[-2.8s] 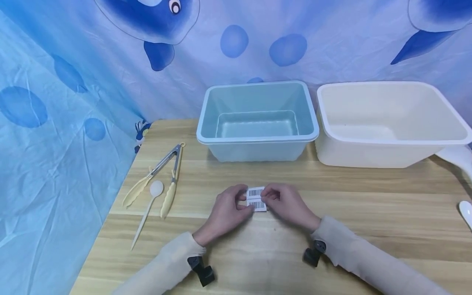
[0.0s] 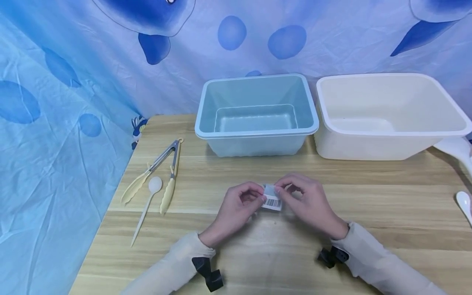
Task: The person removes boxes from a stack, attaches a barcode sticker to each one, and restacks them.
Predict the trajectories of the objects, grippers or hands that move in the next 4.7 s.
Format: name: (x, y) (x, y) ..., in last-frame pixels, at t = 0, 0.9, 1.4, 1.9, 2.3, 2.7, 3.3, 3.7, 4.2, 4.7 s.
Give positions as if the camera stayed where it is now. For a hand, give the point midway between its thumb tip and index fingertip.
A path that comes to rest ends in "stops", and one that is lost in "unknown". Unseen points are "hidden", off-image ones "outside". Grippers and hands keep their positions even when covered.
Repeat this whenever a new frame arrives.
white barcode sticker: (278, 189) (280, 182) (278, 184) (276, 183) (275, 180) (272, 180) (264, 174) (258, 162) (255, 152) (255, 149)
white barcode sticker: (272, 202) (265, 207) stops
pale blue sticker backing sheet: (271, 196) (263, 200) stops
left hand: (262, 199) (252, 206) (251, 194) (271, 186) (269, 186) (261, 185) (252, 177) (246, 168) (243, 162) (244, 157)
right hand: (274, 191) (284, 180) (283, 182) (278, 186) (274, 192) (280, 184) (271, 176) (264, 168) (260, 162) (259, 158)

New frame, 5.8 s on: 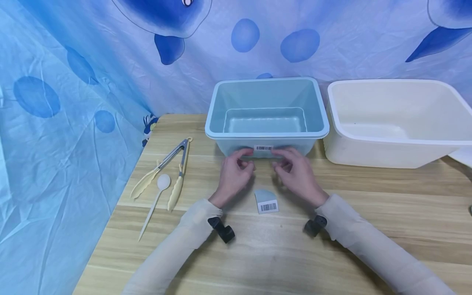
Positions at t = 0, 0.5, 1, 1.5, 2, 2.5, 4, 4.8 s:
white barcode sticker: (268, 206) (268, 206) (268, 206) (268, 206) (267, 207) (271, 207) (284, 210) (282, 206)
pale blue sticker backing sheet: (266, 199) (266, 199) (266, 199) (266, 199) (268, 199) (271, 199) (287, 214) (280, 204)
left hand: (250, 157) (257, 157) (257, 157) (248, 183) (257, 208) (262, 207) (280, 209) (271, 208)
right hand: (269, 159) (263, 159) (264, 160) (271, 183) (271, 203) (274, 205) (283, 210) (290, 213)

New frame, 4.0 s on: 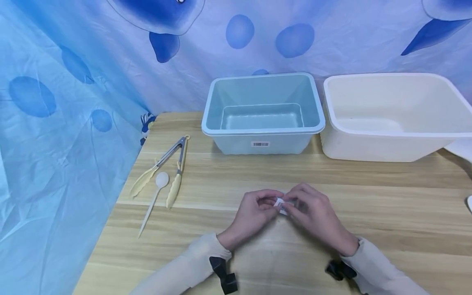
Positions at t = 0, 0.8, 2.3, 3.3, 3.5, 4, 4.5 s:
white barcode sticker: (280, 205) (279, 201) (296, 191) (378, 164) (386, 155) (387, 150) (385, 148)
pale blue sticker backing sheet: (282, 209) (277, 200) hidden (271, 188) stops
left hand: (278, 204) (268, 204) (284, 191) (361, 169) (372, 163) (375, 158) (373, 157)
right hand: (280, 205) (287, 208) (312, 191) (391, 168) (398, 160) (398, 151) (396, 149)

